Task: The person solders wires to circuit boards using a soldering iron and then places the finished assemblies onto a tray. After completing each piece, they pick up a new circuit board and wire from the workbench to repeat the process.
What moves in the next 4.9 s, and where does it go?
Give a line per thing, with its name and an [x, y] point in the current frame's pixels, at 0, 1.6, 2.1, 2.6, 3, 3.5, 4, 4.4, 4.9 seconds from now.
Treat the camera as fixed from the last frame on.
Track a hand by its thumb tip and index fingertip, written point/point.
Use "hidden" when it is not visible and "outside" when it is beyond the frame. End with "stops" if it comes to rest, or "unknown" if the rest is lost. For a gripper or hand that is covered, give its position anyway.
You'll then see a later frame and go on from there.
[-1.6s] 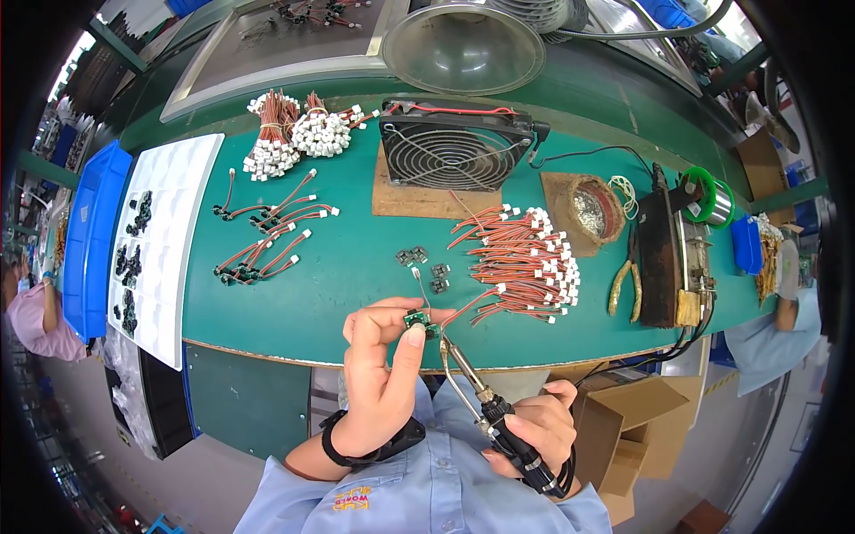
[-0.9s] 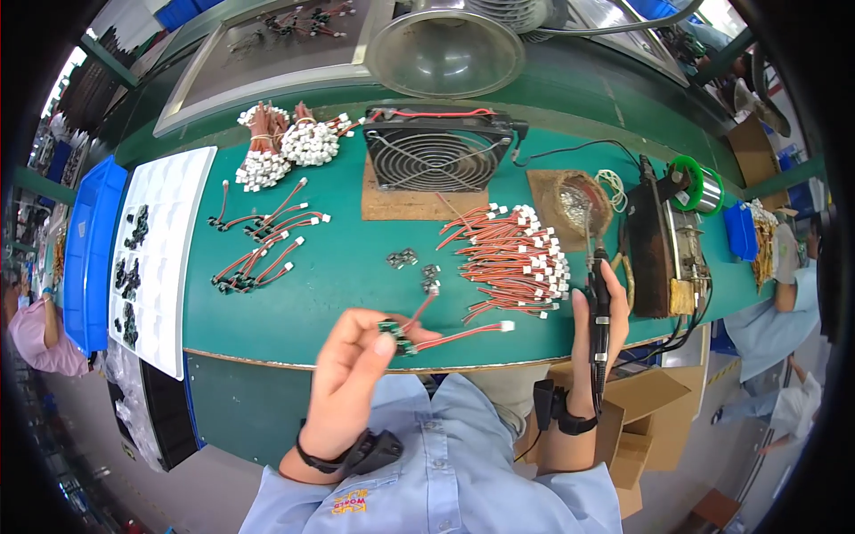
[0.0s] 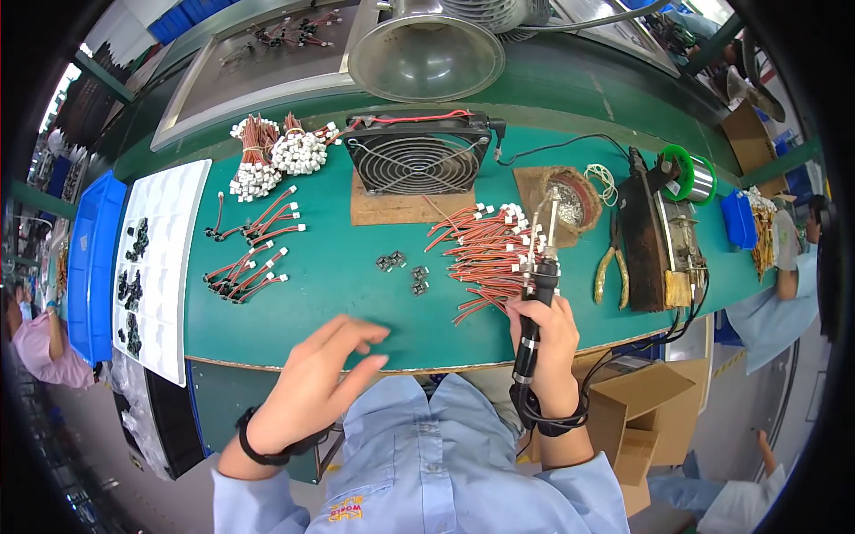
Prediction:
black soldering iron: [541, 287] [490, 335] [484, 342] [477, 344] stops
small green circuit board: [419, 280] [438, 402] [434, 409] [430, 411] [434, 410] stops
left hand: [373, 368]/[380, 340] [431, 398]/[437, 391] [414, 399]/[431, 393] stops
right hand: [514, 316]/[516, 306] [453, 414]/[484, 367] [440, 419]/[473, 379] [438, 421]/[466, 386] [440, 421]/[468, 387] [443, 419]/[471, 385] [449, 420]/[467, 382] [451, 419]/[466, 382] [445, 412]/[472, 380]

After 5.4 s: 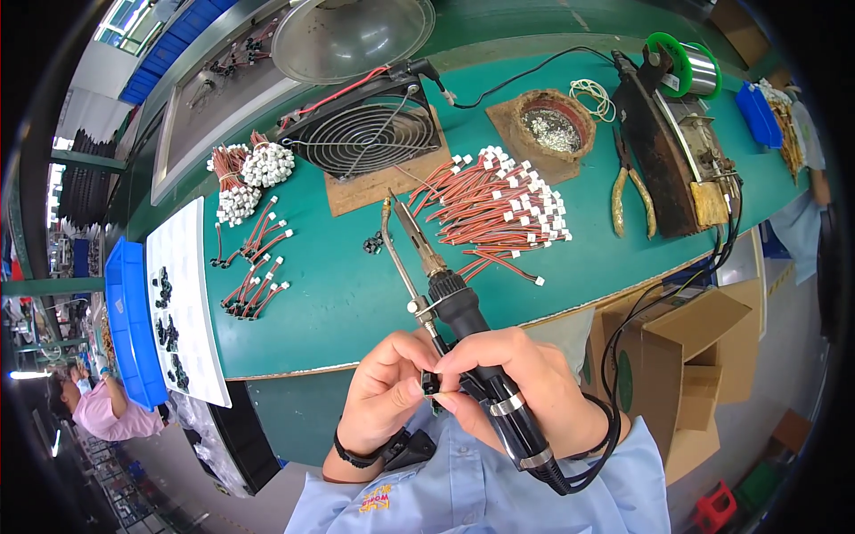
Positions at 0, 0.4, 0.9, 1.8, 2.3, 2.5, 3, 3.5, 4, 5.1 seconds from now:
black soldering iron: [460, 310] [462, 307] [478, 301] [531, 293] [560, 345] [519, 395] [515, 392] [517, 391] [515, 397] [602, 353]
small green circuit board: [430, 387] [433, 385] [444, 376] [422, 382] [415, 332] [407, 320] [408, 320] [411, 321] [407, 322] [409, 350]
red-black wire with white connector: hidden hidden hidden [452, 376] [446, 299] [433, 286] [430, 285] [432, 286] [430, 283] [459, 317]
left hand: [414, 384]/[427, 366] [419, 383]/[431, 363] [433, 383]/[436, 362] [406, 366]/[414, 361] [403, 331]/[399, 324] [398, 321]/[395, 315] [400, 323]/[395, 317] [405, 326]/[397, 319] [400, 327]/[394, 321] [389, 341]/[389, 335]
right hand: [444, 395]/[456, 358] [447, 395]/[459, 358] [458, 388]/[458, 349] [491, 380]/[514, 341] [534, 406]/[576, 317] [508, 432]/[522, 388] [505, 427]/[514, 390] [506, 425]/[512, 391] [504, 429]/[514, 395] [571, 387]/[615, 342]

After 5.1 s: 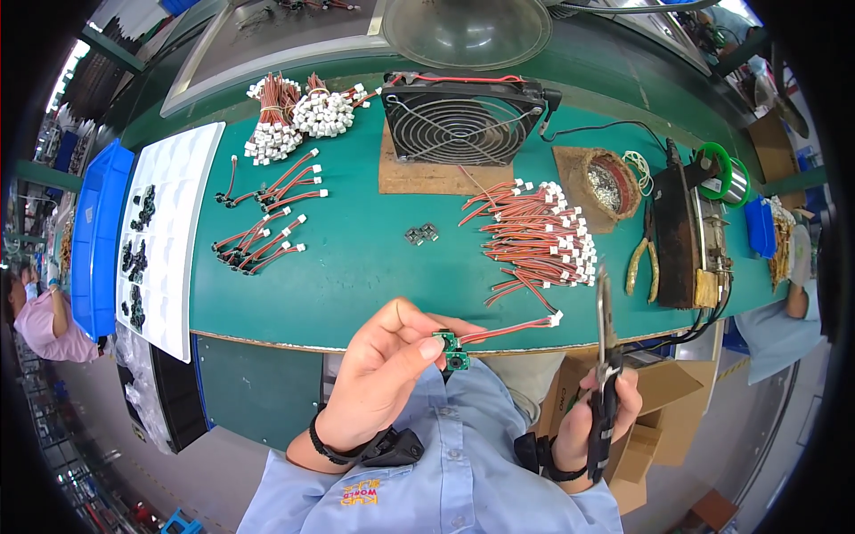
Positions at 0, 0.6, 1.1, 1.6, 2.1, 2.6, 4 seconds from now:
black soldering iron: [604, 387] [528, 422] [526, 421] [527, 423] [639, 304] [573, 290] [548, 301]
small green circuit board: [452, 351] [449, 338] [449, 337] [447, 338] [453, 365] [403, 320] [463, 348]
red-black wire with white connector: [510, 330] [492, 307] [487, 301] [484, 301] [513, 350] [448, 290] [491, 345]
left hand: [432, 338]/[433, 332] [437, 333]/[432, 328] [439, 332]/[431, 327] [434, 336]/[429, 329] [432, 347]/[436, 341] [385, 314]/[384, 310] [449, 348]/[467, 326]
right hand: [569, 412]/[617, 379] [502, 451]/[528, 428] [501, 448]/[524, 426] [508, 453]/[535, 428] [616, 294]/[645, 267] [551, 306]/[558, 285] [488, 373]/[530, 337]

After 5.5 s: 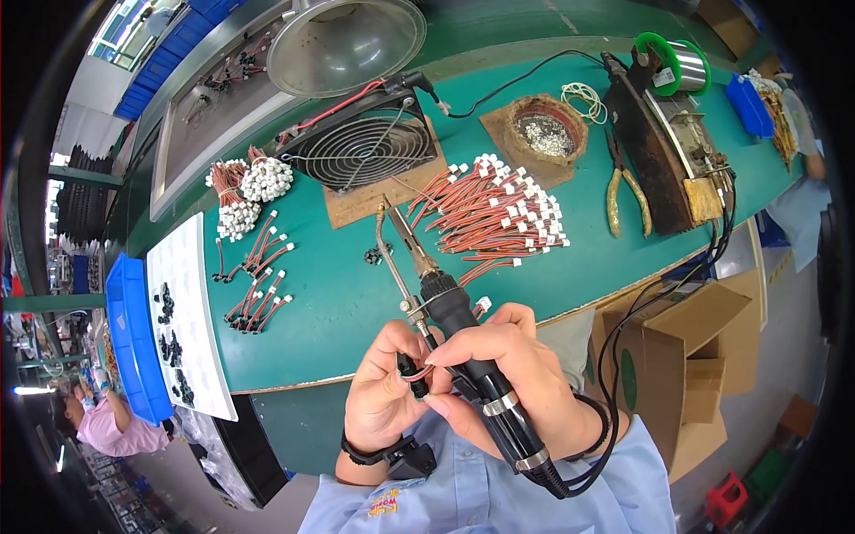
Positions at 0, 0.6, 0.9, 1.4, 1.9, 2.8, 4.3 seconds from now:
black soldering iron: [453, 312] [452, 312] [451, 310] [451, 308] [451, 308] [495, 294] [690, 256]
red-black wire with white connector: [430, 366] [429, 365] [428, 365] [429, 365] [428, 365] [454, 335] [420, 330]
red-black wire with white connector: hidden hidden hidden hidden hidden [464, 374] [447, 338]
left hand: [397, 366]/[412, 348] [398, 366]/[411, 351] [397, 366]/[411, 349] [399, 365]/[412, 349] [402, 364]/[414, 350] [415, 379]/[407, 352] [390, 389]/[392, 353]
right hand: [444, 394]/[446, 354] [445, 395]/[444, 355] [445, 391]/[443, 351] [444, 392]/[443, 352] [441, 392]/[444, 352] [459, 386]/[468, 338] [672, 242]/[695, 250]

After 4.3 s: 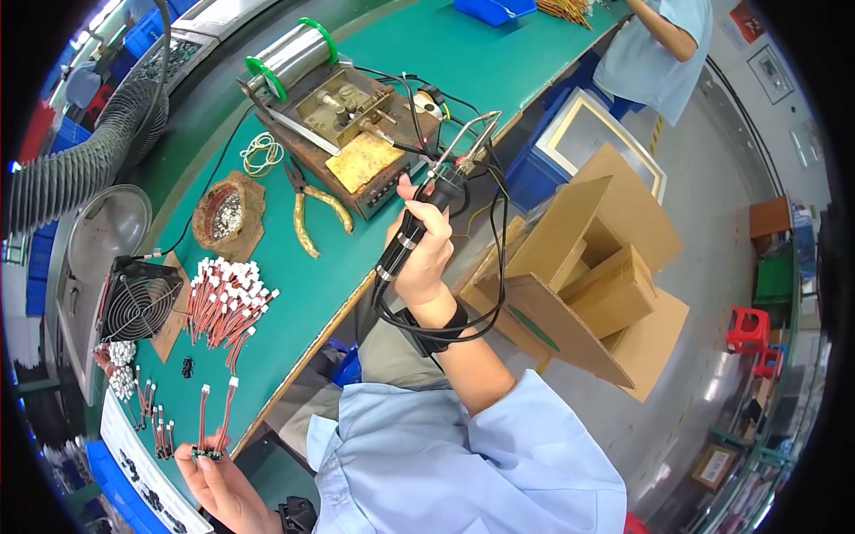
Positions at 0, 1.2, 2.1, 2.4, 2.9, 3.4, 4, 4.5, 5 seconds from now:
black soldering iron: [427, 207] [286, 434] [295, 428] [295, 428] [296, 430] [311, 437] [308, 376] [287, 341] [243, 328]
small green circuit board: [207, 454] [192, 410] [199, 404] [201, 404] [191, 407] [183, 410] [174, 434] [179, 449] [172, 447]
red-black wire with white connector: [203, 417] [190, 388] [197, 382] [197, 382] [189, 384] [184, 388] [178, 406] [180, 424] [166, 425]
red-black wire with white connector: [227, 414] [201, 383] [208, 376] [210, 375] [200, 375] [195, 382] [191, 411] [185, 424] [169, 424]
left hand: [203, 461]/[193, 438] [202, 413]/[195, 407] [209, 406]/[202, 404] [212, 406]/[204, 406] [202, 408]/[197, 409] [192, 412]/[189, 405] [179, 433]/[186, 423] [179, 452]/[182, 450] [204, 449]/[188, 431]
right hand: [403, 208]/[419, 200] [309, 462]/[272, 436] [316, 455]/[281, 430] [316, 455]/[281, 430] [315, 462]/[288, 429] [333, 466]/[296, 438] [322, 427]/[316, 372] [291, 372]/[272, 360] [263, 355]/[238, 350]

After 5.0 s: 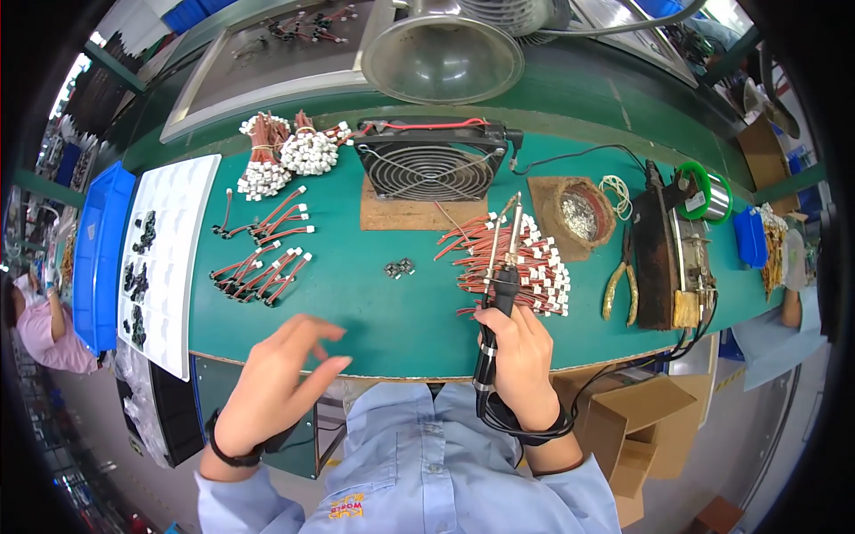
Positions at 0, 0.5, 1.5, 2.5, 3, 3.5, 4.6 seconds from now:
black soldering iron: [501, 300] [568, 328] [587, 322] [525, 338] [520, 336] [507, 345] [502, 346]
small green circuit board: [399, 268] [412, 266] [429, 378] [434, 395] [449, 406] stops
red-black wire with white connector: hidden hidden [517, 336] [484, 387] [485, 403] [475, 413] hidden
left hand: [335, 358]/[334, 326] [404, 271]/[403, 254] [426, 392]/[425, 358] [429, 400]/[438, 372] [437, 398]/[456, 380] [428, 409]/[451, 389] [421, 406]/[438, 388]
right hand: [488, 332]/[483, 314] [529, 309]/[557, 304] [521, 337]/[579, 320] [468, 394]/[515, 364] [463, 402]/[507, 375] [452, 415]/[495, 392] [448, 415]/[491, 393]

